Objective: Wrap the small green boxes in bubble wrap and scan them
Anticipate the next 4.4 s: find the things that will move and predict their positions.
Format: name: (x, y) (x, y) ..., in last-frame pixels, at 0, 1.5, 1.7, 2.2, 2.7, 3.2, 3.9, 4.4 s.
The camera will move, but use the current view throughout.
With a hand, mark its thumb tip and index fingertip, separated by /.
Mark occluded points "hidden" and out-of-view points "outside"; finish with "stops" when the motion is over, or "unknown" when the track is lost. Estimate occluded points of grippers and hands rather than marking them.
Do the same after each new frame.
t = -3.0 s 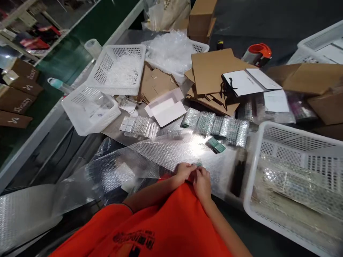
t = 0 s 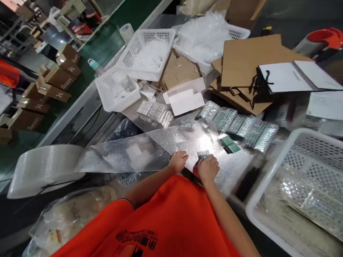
small green box: (203, 156) (196, 158) stops
black cutter: (247, 183) (247, 183) (247, 183) (244, 173) (223, 182) (192, 165) (190, 163) (229, 177)
right hand: (202, 160)/(210, 154) (243, 199)/(252, 193) (229, 186)/(229, 179) (237, 182)/(243, 179) (217, 183)/(219, 184) (192, 174)/(193, 176) (194, 174)/(195, 174) (221, 181)/(236, 182)

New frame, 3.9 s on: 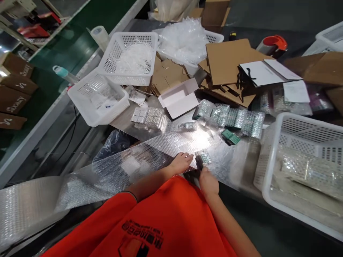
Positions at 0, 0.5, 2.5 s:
small green box: (204, 158) (204, 158) (216, 153)
black cutter: (199, 164) (239, 169) (247, 178)
left hand: (189, 165)/(193, 160) (190, 165)/(195, 159) (209, 151)/(211, 150)
right hand: (206, 174)/(205, 174) (232, 174)/(246, 172) unknown

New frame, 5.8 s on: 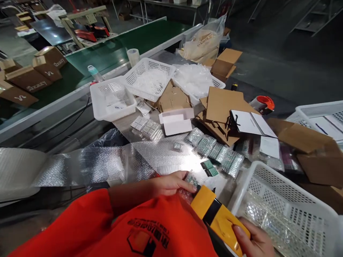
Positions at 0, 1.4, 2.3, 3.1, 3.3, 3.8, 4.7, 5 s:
small green box: (190, 182) (192, 185) (191, 190) (188, 179) (188, 179) (187, 177) (188, 171) (197, 173)
yellow handheld scanner: hidden (217, 208) (221, 213) (211, 206) (214, 211) (216, 209) (211, 196) (239, 183)
left hand: (199, 192)/(199, 182) (193, 179)/(196, 180) (190, 184)/(194, 180) (197, 187)/(197, 177) (197, 188)/(193, 177) (195, 187)/(192, 176) (198, 181)/(192, 169) (201, 191)/(203, 170)

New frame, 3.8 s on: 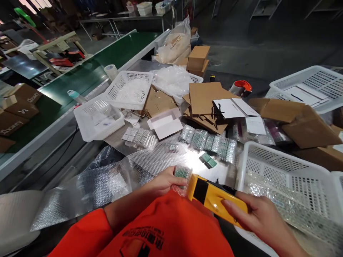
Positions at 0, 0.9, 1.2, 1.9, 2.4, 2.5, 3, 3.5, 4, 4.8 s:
small green box: (182, 176) (183, 169) (188, 169) (161, 159) (151, 155) (144, 153) (198, 176) (231, 175) (227, 172) (227, 172)
small green box: (211, 163) (211, 163) (211, 163) (211, 163) (211, 163) (211, 163) (211, 163) (211, 163) (209, 161) (202, 181)
yellow handheld scanner: (217, 200) (210, 187) (232, 168) hidden hidden hidden hidden hidden hidden hidden
left hand: (190, 183)/(188, 173) (193, 177)/(187, 166) (192, 186)/(195, 165) unknown
right hand: (224, 198)/(242, 216) (213, 180)/(230, 197) (236, 162)/(249, 179) unknown

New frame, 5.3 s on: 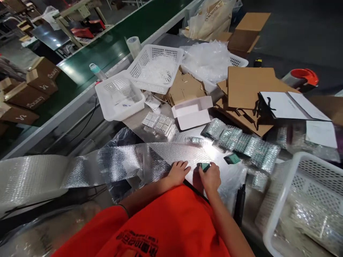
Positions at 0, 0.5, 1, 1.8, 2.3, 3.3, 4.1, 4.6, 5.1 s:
small green box: (204, 167) (203, 167) (201, 166) (201, 167) (201, 167) (199, 167) (193, 164) (191, 163) (188, 165)
left hand: (185, 176)/(190, 168) (186, 175)/(190, 168) (185, 174)/(190, 171) (199, 172)/(199, 161) (198, 172)/(199, 165) (199, 165)/(196, 167) (185, 164)/(189, 166) (193, 167)/(190, 170) (191, 166)/(188, 169)
right hand: (201, 166)/(210, 163) (204, 165)/(216, 166) (199, 167)/(206, 164) (215, 168)/(218, 168) (213, 167)/(212, 168) (204, 165)/(204, 165) (189, 165)/(195, 164) (192, 167)/(193, 164) unknown

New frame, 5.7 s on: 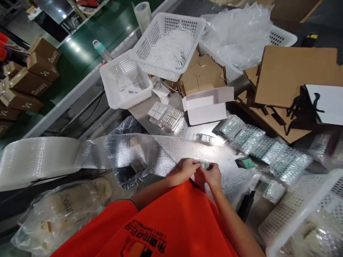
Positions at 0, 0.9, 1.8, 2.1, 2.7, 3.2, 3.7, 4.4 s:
small green box: (204, 165) (213, 169) (216, 167) (214, 167) (213, 166) (209, 165) (210, 165) (207, 166)
left hand: (197, 164)/(199, 166) (209, 167)/(210, 169) (211, 170)/(211, 166) (209, 168)/(212, 170) (199, 171)/(207, 168) (199, 166)/(205, 167) (205, 171)/(210, 177) (195, 170)/(199, 168)
right hand: (200, 165)/(207, 165) (213, 169)/(217, 169) (218, 170)/(220, 167) (213, 167)/(216, 167) (212, 167)/(217, 165) (208, 166)/(213, 164) (214, 167)/(211, 166) (206, 167)/(212, 163)

